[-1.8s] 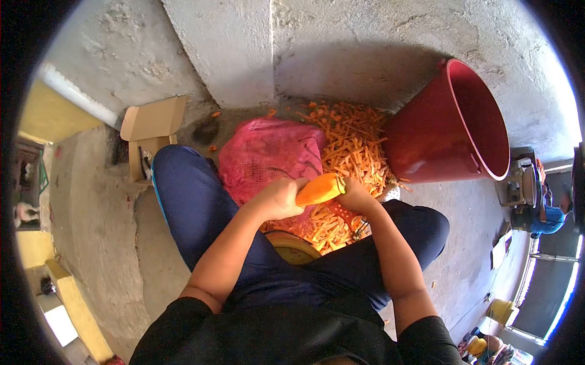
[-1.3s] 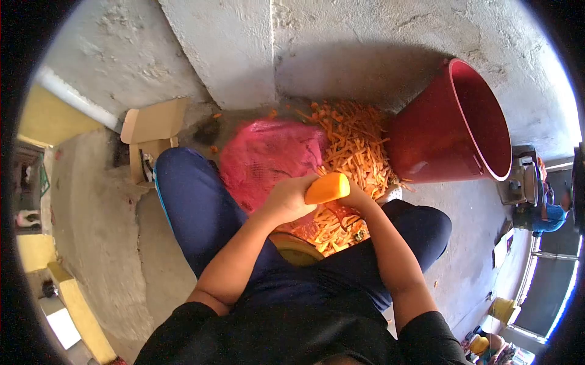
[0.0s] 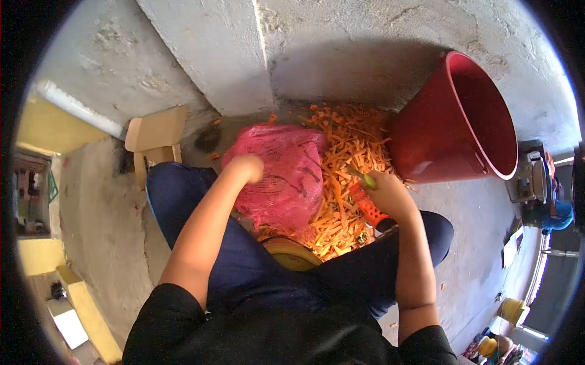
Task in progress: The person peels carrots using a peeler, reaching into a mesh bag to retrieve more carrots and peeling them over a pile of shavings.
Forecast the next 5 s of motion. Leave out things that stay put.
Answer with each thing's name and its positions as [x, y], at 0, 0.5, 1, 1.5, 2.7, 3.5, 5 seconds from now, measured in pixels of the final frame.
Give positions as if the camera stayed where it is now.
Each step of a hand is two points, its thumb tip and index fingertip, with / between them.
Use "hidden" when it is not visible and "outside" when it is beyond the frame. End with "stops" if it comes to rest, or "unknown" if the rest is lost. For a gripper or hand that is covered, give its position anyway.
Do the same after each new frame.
orange carrot: hidden hidden hidden hidden [227, 180] [287, 227] [302, 217]
orange plastic grater-peeler: [370, 206] [375, 161] [367, 152] [363, 150] [373, 162] [368, 198] [338, 198]
green-handled knife: [365, 179] [377, 140] [368, 135] [364, 133] [379, 140] [391, 172] [364, 169]
left hand: [254, 175]/[251, 176] [259, 192]/[258, 190] [262, 186]/[262, 183] [263, 189]/[263, 184] [230, 190]/[225, 169] [280, 215]/[289, 204] [294, 200]/[310, 197]
right hand: [362, 183]/[371, 185] [371, 144]/[375, 145] [363, 139]/[366, 138] [359, 136]/[363, 137] [369, 145]/[369, 143] [372, 172]/[367, 174] [343, 171]/[339, 171]

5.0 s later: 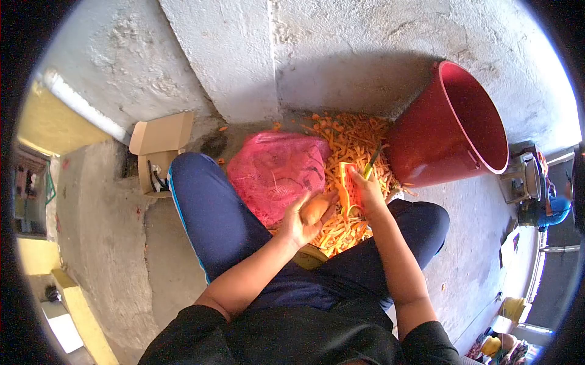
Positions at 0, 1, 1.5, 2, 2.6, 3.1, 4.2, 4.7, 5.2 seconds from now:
orange carrot: [316, 209] [321, 219] [326, 232] [322, 226] [319, 226] [319, 233] [317, 218] [320, 225] [314, 221]
orange plastic grater-peeler: [350, 190] [329, 190] [375, 155] [333, 191] [327, 197] [382, 157] [353, 175] [336, 184] [327, 197]
green-handled knife: [371, 164] [353, 175] [396, 151] [356, 183] [348, 188] [404, 151] [381, 164] [361, 173] [353, 184]
left hand: [310, 192]/[323, 191] [311, 192]/[331, 192] [320, 203]/[335, 213] [319, 197]/[337, 203] [316, 195]/[333, 197] [319, 206]/[333, 223] [313, 195]/[331, 204] [319, 196]/[336, 205] [316, 195]/[332, 198]
right hand: [353, 167]/[349, 167] [331, 173]/[335, 169] [380, 141]/[385, 143] [342, 174]/[349, 171] [331, 181]/[337, 177] [390, 143]/[394, 148] [361, 160]/[366, 164] [343, 167]/[351, 166] [330, 180]/[335, 177]

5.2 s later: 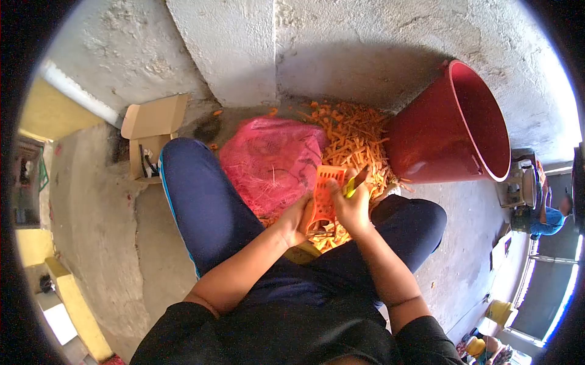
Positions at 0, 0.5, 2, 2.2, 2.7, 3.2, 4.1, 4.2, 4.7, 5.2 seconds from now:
orange carrot: [310, 219] [313, 228] [315, 223] [318, 228] [309, 215] [312, 212] [309, 215] [310, 217] [317, 231] [313, 222]
orange plastic grater-peeler: [326, 196] [372, 157] [327, 194] [372, 157] [332, 187] [333, 186] [351, 172] [340, 178] [383, 155] [332, 185]
green-handled knife: [355, 184] [393, 156] [350, 183] [393, 158] [365, 176] [365, 175] [381, 164] [375, 167] [407, 155] [363, 175]
left hand: [313, 192]/[330, 195] [312, 198]/[330, 213] [313, 193]/[330, 196] [321, 200]/[337, 210] [308, 192]/[326, 197] [307, 190]/[324, 192] [307, 192]/[321, 203] [308, 192]/[324, 204] [319, 206]/[330, 223] [310, 195]/[327, 212]
right hand: [330, 179]/[336, 175] [376, 146]/[382, 152] [335, 174]/[341, 173] [378, 147]/[384, 152] [344, 169]/[348, 170] [344, 169]/[345, 166] [356, 161]/[360, 163] [351, 161]/[352, 164] [394, 142]/[395, 149] [344, 165]/[348, 170]

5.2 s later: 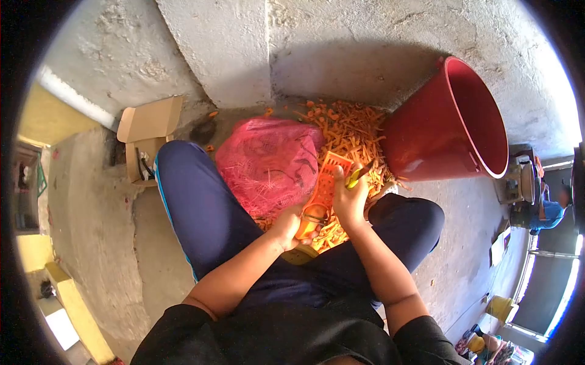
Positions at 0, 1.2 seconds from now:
orange carrot: [308, 224] [296, 194]
orange plastic grater-peeler: [326, 185] [335, 217]
green-handled knife: [357, 175] [327, 192]
left hand: [305, 196]/[322, 213] [307, 204]/[302, 185]
right hand: [338, 166]/[342, 171] [324, 199]/[330, 193]

